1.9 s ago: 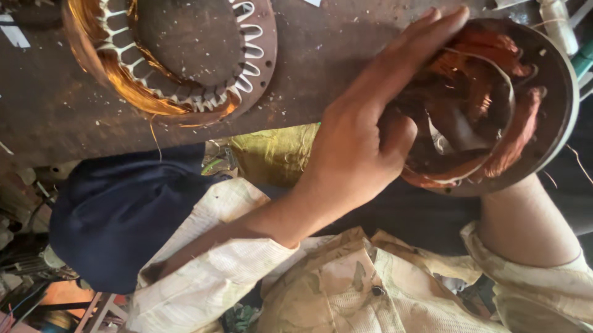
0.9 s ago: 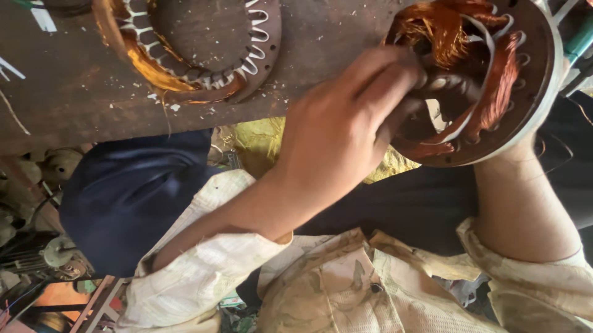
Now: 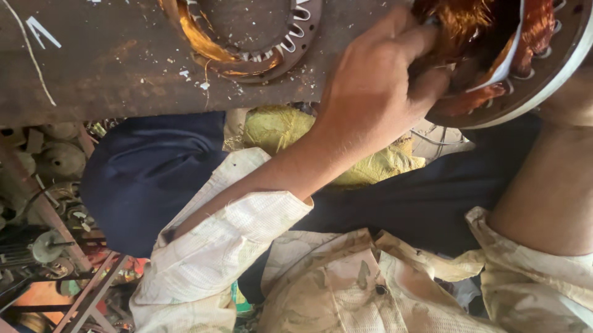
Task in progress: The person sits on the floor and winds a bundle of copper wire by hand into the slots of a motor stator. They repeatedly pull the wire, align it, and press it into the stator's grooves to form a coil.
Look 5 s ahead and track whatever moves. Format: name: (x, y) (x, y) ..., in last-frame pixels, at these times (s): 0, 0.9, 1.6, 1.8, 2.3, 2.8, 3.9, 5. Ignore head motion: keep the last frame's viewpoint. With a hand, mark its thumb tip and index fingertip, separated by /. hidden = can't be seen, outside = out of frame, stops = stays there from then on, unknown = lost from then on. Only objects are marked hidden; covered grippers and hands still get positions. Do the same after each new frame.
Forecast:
metal motor stator with reddish copper windings: (500, 46) (488, 53) (506, 54) (511, 55) (499, 57) (501, 50) (564, 106) (521, 130)
loose coil of copper wire: (456, 23) (432, 37) (395, 62) (410, 89) (410, 99) (415, 64) hidden (553, 137)
left hand: (443, 74)/(444, 27) (453, 85)/(430, 59) (424, 124)/(399, 85) (384, 131)/(379, 120) (417, 169)/(411, 100) (418, 122)/(445, 70) (506, 77)/outside (538, 93)/(537, 65)
right hand: outside (545, 84)/(530, 42) outside/(569, 31) (553, 48)/(592, 27) (588, 64)/outside outside (566, 197)/outside outside

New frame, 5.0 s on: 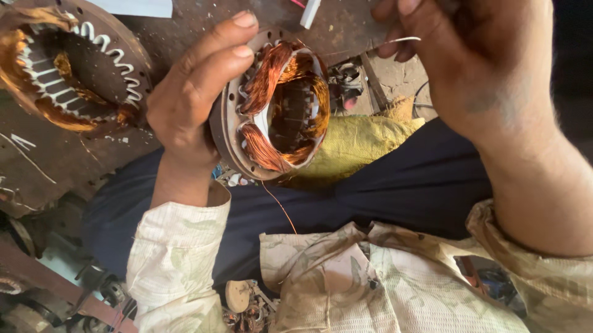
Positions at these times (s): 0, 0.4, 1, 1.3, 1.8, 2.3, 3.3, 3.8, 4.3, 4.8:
metal motor stator with reddish copper windings: (271, 104) (272, 101) (272, 96) (264, 90) (258, 78) (258, 70) (266, 68) (281, 50) (290, 35) (290, 37)
loose coil of copper wire: (310, 93) (312, 90) (313, 76) (299, 58) (278, 30) (275, 28) hidden hidden hidden hidden
left hand: (225, 82)/(247, 50) (238, 76)/(244, 47) (265, 60)/(241, 28) (251, 42)/(229, 6) (229, 31)/(218, 8) (240, 28)/outside (229, 65)/outside (225, 34)/outside (221, 24)/outside (231, 38)/outside
right hand: (419, 10)/(409, 23) (406, 19)/(405, 24) (335, 82)/(352, 28) (299, 70)/(308, 24) (309, 37)/outside (322, 50)/(303, 27) (287, 55)/(267, 34) (279, 41)/(268, 15) (294, 29)/outside (285, 35)/(275, 8)

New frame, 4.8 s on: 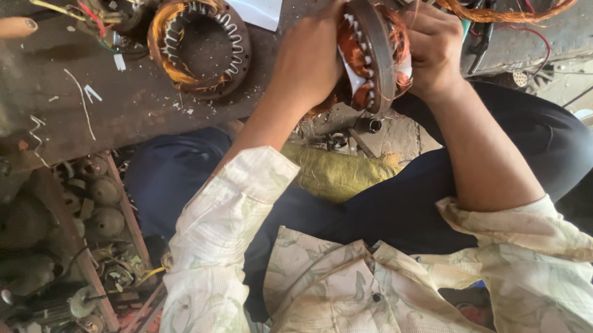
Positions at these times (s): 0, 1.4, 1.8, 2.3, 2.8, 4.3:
loose coil of copper wire: hidden hidden hidden hidden (340, 79) (314, 67)
left hand: (324, 50)/outside (314, 27)/outside (316, 24)/outside (330, 24)/outside (321, 38)/outside (343, 81)/(344, 37)
right hand: (375, 52)/(379, 34) (378, 40)/(382, 32) (381, 23)/(387, 27) (390, 31)/(395, 24) (418, 57)/(403, 41) (411, 64)/(402, 43)

